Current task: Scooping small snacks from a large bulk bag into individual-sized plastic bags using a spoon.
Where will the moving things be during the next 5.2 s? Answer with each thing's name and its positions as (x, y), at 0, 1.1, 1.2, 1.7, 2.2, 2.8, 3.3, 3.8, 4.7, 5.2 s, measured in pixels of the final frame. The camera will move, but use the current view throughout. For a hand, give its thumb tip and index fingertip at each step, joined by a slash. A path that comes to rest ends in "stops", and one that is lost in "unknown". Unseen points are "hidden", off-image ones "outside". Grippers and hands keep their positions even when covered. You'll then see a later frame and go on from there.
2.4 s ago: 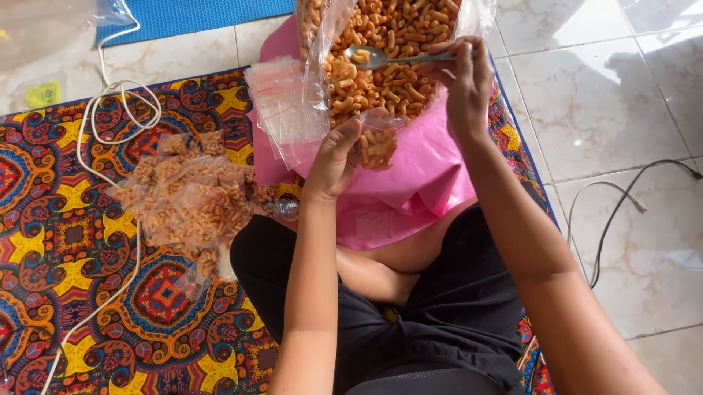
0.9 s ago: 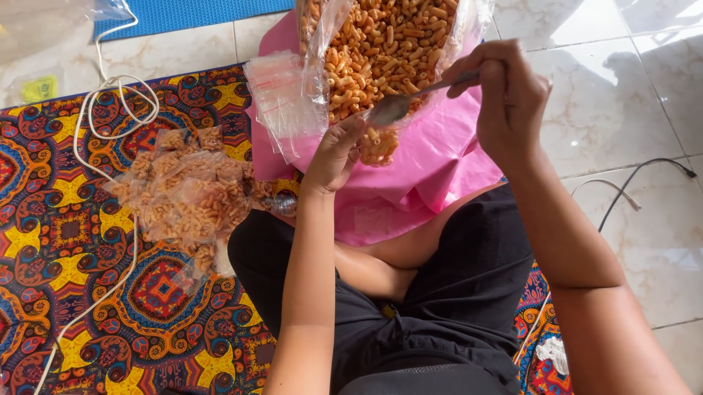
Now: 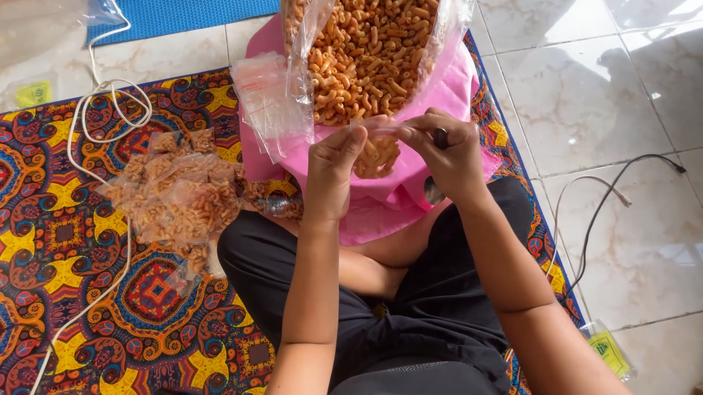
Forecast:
metal spoon: (436, 170) (430, 201) (426, 199) (447, 219) (441, 227) (440, 233) (436, 206) (430, 208) (438, 213) (441, 215)
small clear plastic zip bag: (376, 149) (369, 190) (361, 203) (176, 217) hidden hidden hidden hidden hidden hidden
small clear plastic zip bag: hidden hidden hidden hidden hidden (274, 115) (359, 206) (372, 184) (346, 194) (353, 204)
left hand: (364, 126)/(381, 126) (351, 180)/(346, 152) (341, 194)/(336, 166) (144, 214)/(133, 203) (218, 145)/(217, 142) (271, 99)/(261, 102) (349, 191)/(351, 183) (369, 215)/(368, 205) (369, 213)/(364, 221) (347, 205)/(347, 218)
right hand: (398, 133)/(398, 133) (395, 173)/(394, 177) (385, 185)/(383, 192) (437, 173)/(416, 178) (428, 179)/(413, 185) (426, 186)/(412, 193) (398, 204)/(399, 166) (396, 190)/(394, 190) (378, 208)/(374, 208) (384, 217)/(372, 214)

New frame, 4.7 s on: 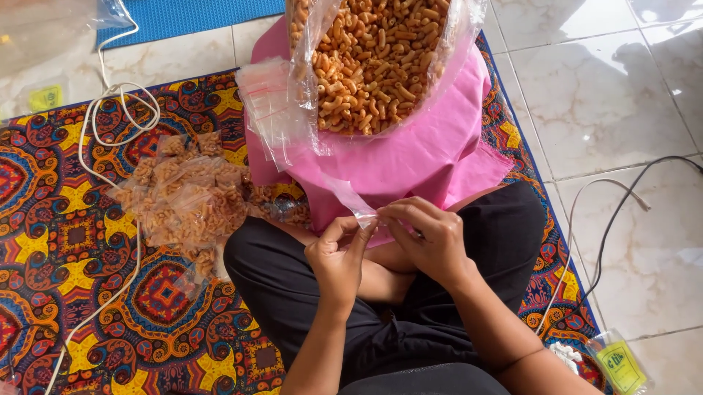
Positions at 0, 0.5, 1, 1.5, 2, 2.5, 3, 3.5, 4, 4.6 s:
metal spoon: (447, 221) (451, 223) (453, 218) (446, 206) (431, 229) (452, 65) (424, 84) (434, 59) (441, 52) (417, 29)
small clear plastic zip bag: (354, 202) (361, 211) (370, 211) (386, 209) (388, 226) (372, 168) (376, 154) (372, 135) (372, 114) (378, 110)
left hand: (377, 221)/(372, 229) (355, 213)/(355, 225) (384, 231)/(377, 234) (349, 205)/(340, 202) (402, 222)/(413, 202) (353, 161)/(366, 144) (362, 144)/(373, 132) (354, 121)/(367, 115) (355, 88)/(365, 89) (362, 69)/(368, 60)
right hand: (386, 216)/(382, 217) (392, 225)/(380, 221) (389, 228)/(393, 235) (392, 221)/(403, 216) (405, 243)/(410, 235) (475, 36)/(448, 41) (456, 65)/(444, 72) (499, 39)/(480, 40) (505, 27)/(481, 28) outside

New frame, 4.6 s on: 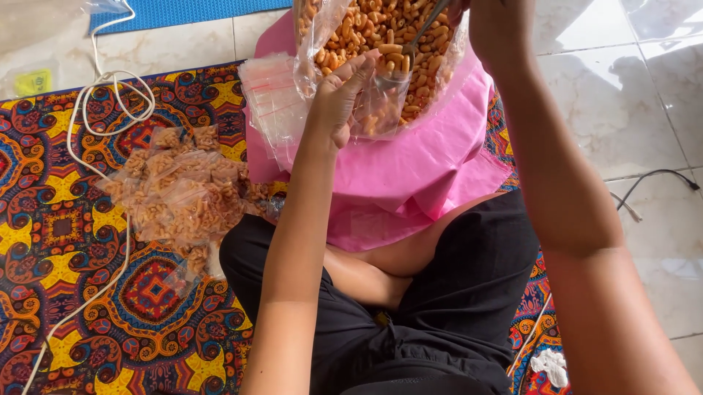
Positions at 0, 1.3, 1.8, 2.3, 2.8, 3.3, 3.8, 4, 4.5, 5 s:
metal spoon: (426, 24) (404, 18) (409, 17) (400, 53) (406, 63) (418, 69) (426, 59) (442, 43) (421, 34) (416, 47)
small clear plastic zip bag: (381, 105) (379, 97) (377, 99) (378, 100) (379, 106) (375, 148) (374, 136) (372, 123) (378, 115) (379, 116)
left hand: (368, 63)/(373, 54) (360, 60)/(369, 55) (362, 69)/(372, 68) (358, 72)/(369, 50) (358, 86)/(369, 69) (354, 129)/(372, 112) (351, 121)/(363, 101) (351, 103)/(359, 88) (356, 96)/(366, 84) (355, 97)/(359, 88)
right hand: outside (533, 108)/(511, 114) outside/(449, 5) (426, 7)/(413, 6) (454, 6)/(439, 1) (463, 48)/(451, 55) (497, 36)/(480, 38) (533, 2)/outside outside outside

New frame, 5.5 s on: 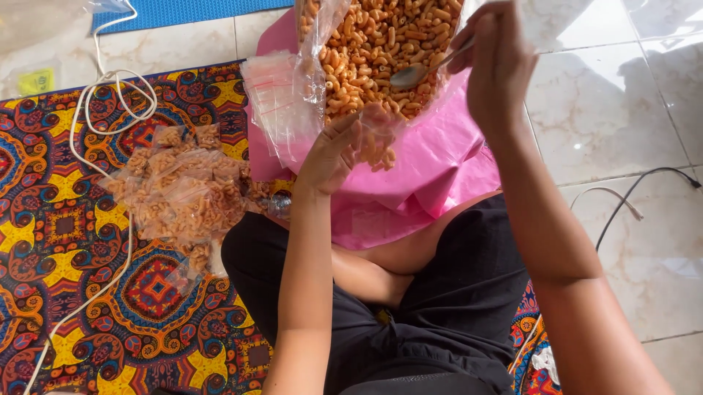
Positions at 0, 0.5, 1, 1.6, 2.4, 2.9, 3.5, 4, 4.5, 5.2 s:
metal spoon: (442, 63) (404, 67) (401, 53) (421, 92) (445, 71) (405, 80) (423, 78) (431, 79) (423, 84) (412, 106)
left hand: (357, 126)/(373, 108) (358, 130)/(373, 112) (350, 123)/(367, 108) (361, 128)/(364, 122) (363, 128)/(377, 110) (363, 129)/(380, 110) (363, 130)/(378, 112) (360, 128)/(368, 116) (361, 126)/(371, 115) (361, 126)/(376, 111)
right hand: (489, 17)/(470, 25) (447, 53)/(439, 55) (466, 41)/(455, 41) (458, 67)/(440, 72) (528, 34)/(505, 34) (446, 66)/(436, 71) (488, 57)/(472, 59) (498, 37)/(478, 37) (482, 41)/(462, 46) (449, 67)/(433, 74)

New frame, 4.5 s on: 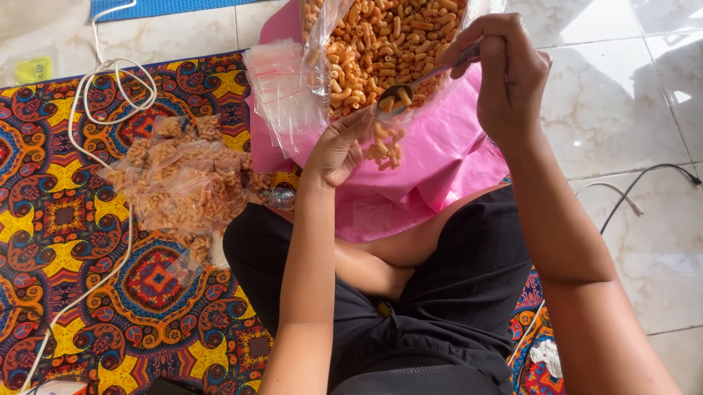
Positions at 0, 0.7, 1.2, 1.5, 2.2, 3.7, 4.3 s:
metal spoon: (428, 76) (417, 98) (423, 90) (422, 87) (404, 80) (427, 76) (428, 91)
left hand: (364, 119)/(374, 109) (364, 119)/(380, 105) (366, 119)/(382, 114) (368, 122)/(382, 108) (364, 121)/(381, 113) (363, 121)/(378, 112) (365, 126)/(373, 123)
right hand: (489, 31)/(469, 37) (455, 58)/(439, 65) (474, 47)/(457, 51) (479, 28)/(459, 35) (465, 36)/(452, 46) (477, 28)/(456, 34) (486, 35)/(464, 37)

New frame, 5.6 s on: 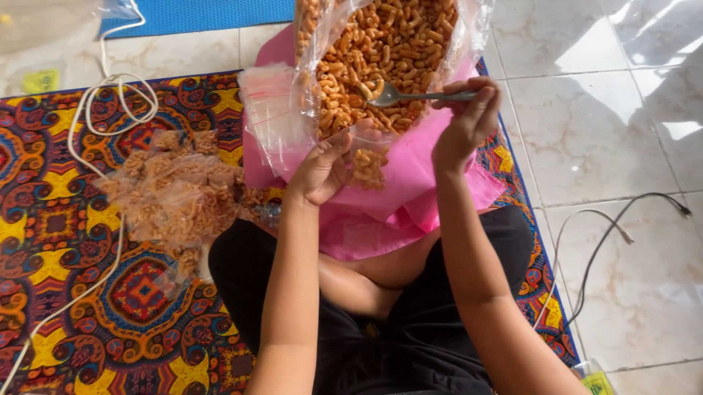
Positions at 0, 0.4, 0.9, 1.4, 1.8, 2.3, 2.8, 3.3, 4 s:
metal spoon: (423, 97) (420, 110) (429, 109) (415, 119) (410, 124) (444, 171) (436, 267) (429, 281) (459, 255)
small clear plastic zip bag: (368, 159) (372, 159) (372, 158) (369, 165) (366, 166) (372, 178) (380, 237) (372, 283) (191, 225)
left hand: (352, 135)/(365, 125) (348, 141)/(361, 136) (352, 144)/(360, 133) (358, 151)/(370, 131) (353, 148)/(364, 133) (357, 154)/(373, 141) (381, 223)/(392, 211) (362, 278)/(367, 265) (181, 223)/(183, 217)
right hand: (495, 91)/(470, 82) (478, 90)/(462, 82) (498, 86)/(479, 80) (477, 84)/(460, 83) (470, 97)/(453, 97) (419, 164)/(421, 151) (395, 221)/(396, 216) (385, 271)/(385, 267) (492, 213)/(459, 219)

